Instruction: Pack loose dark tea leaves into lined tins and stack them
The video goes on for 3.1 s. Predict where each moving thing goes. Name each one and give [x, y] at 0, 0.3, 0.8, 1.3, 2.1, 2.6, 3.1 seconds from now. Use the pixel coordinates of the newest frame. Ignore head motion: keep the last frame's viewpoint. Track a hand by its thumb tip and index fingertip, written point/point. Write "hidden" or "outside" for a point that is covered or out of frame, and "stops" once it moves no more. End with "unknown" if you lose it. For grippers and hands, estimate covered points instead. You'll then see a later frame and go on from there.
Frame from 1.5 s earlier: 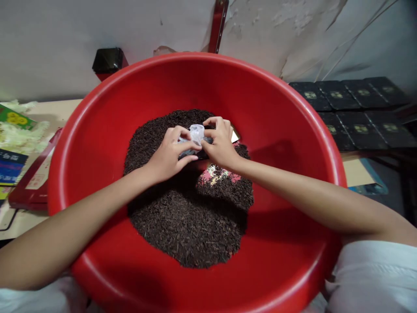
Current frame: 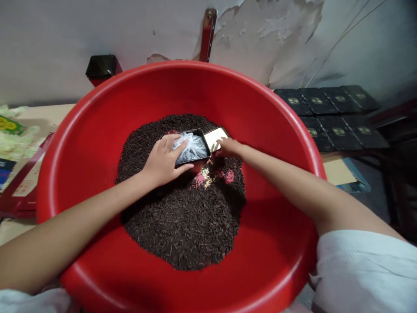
red rectangular tea tin: [194, 157] [193, 158] [193, 159] [190, 166] stops
black tin lid with gold emblem: [216, 139] [218, 142] [225, 144] [191, 139] [185, 149] stops
left hand: [192, 165]/[189, 143] [190, 165]/[186, 135] [191, 165]/[185, 143] [175, 146]/[176, 141] [172, 140]/[170, 133] [168, 133]/[170, 139] unknown
right hand: [218, 152]/[216, 143] [214, 156]/[214, 153] [218, 135]/[218, 133] [193, 113]/[179, 108] [180, 129]/[186, 130] [186, 126]/[191, 134] [185, 123]/[185, 139]

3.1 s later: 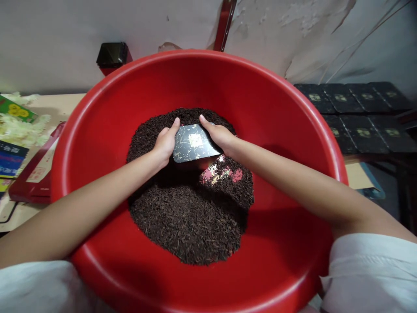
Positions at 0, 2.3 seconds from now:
red rectangular tea tin: [198, 160] outside
black tin lid with gold emblem: [195, 143] outside
right hand: [196, 116]/[194, 133] outside

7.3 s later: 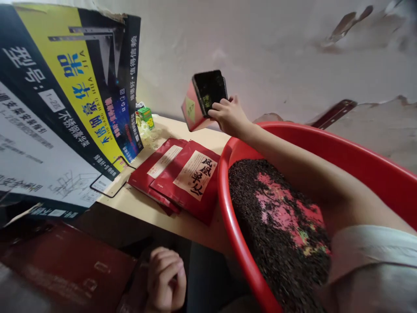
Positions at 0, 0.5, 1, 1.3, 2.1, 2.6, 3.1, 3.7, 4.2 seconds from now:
red rectangular tea tin: [203, 101] [211, 178] [405, 238] outside [313, 190] [302, 186] [309, 187] [318, 201] [361, 235]
black tin lid with gold emblem: [211, 90] [236, 176] outside [415, 225] outside [309, 225] [374, 236] stops
clear plastic liner bag: hidden hidden hidden hidden [313, 194] [302, 190] [309, 192] [333, 212] [396, 224]
right hand: [214, 115]/[209, 118] [285, 237]/[281, 232] outside outside/[407, 272] outside [306, 217]/[304, 221] [355, 196]/[335, 189] [354, 194]/[329, 189] outside/[414, 179]

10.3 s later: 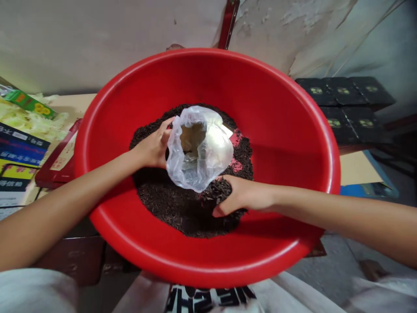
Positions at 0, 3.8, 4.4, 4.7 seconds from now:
red rectangular tea tin: [189, 146] hidden [179, 122] [182, 124]
clear plastic liner bag: [198, 148] hidden [189, 111] [191, 116]
handful of dark tea leaves: [216, 190] hidden hidden [186, 193]
right hand: [215, 222]/[204, 205] [185, 180]/[189, 170] [169, 196]/[169, 174] [187, 208]/[180, 182]

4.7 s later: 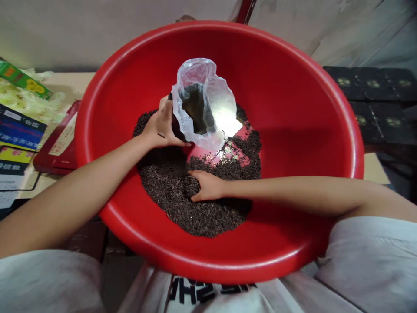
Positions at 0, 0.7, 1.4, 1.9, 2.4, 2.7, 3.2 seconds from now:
red rectangular tea tin: [192, 111] [192, 124] [173, 97] [185, 99] [187, 100] [184, 101] [197, 122]
clear plastic liner bag: [203, 103] [200, 104] [178, 79] [198, 86] [198, 86] [195, 87] [208, 121]
handful of dark tea leaves: [191, 185] [227, 116] hidden hidden hidden hidden [200, 175]
left hand: [192, 148]/[183, 103] [191, 153]/[189, 110] [183, 131]/[162, 103] [192, 132]/[173, 101] [188, 136]/[173, 104] [188, 137]/[172, 102] [188, 149]/[187, 110]
right hand: [192, 200]/[184, 174] [208, 124]/[203, 122] [175, 204]/[167, 177] unknown

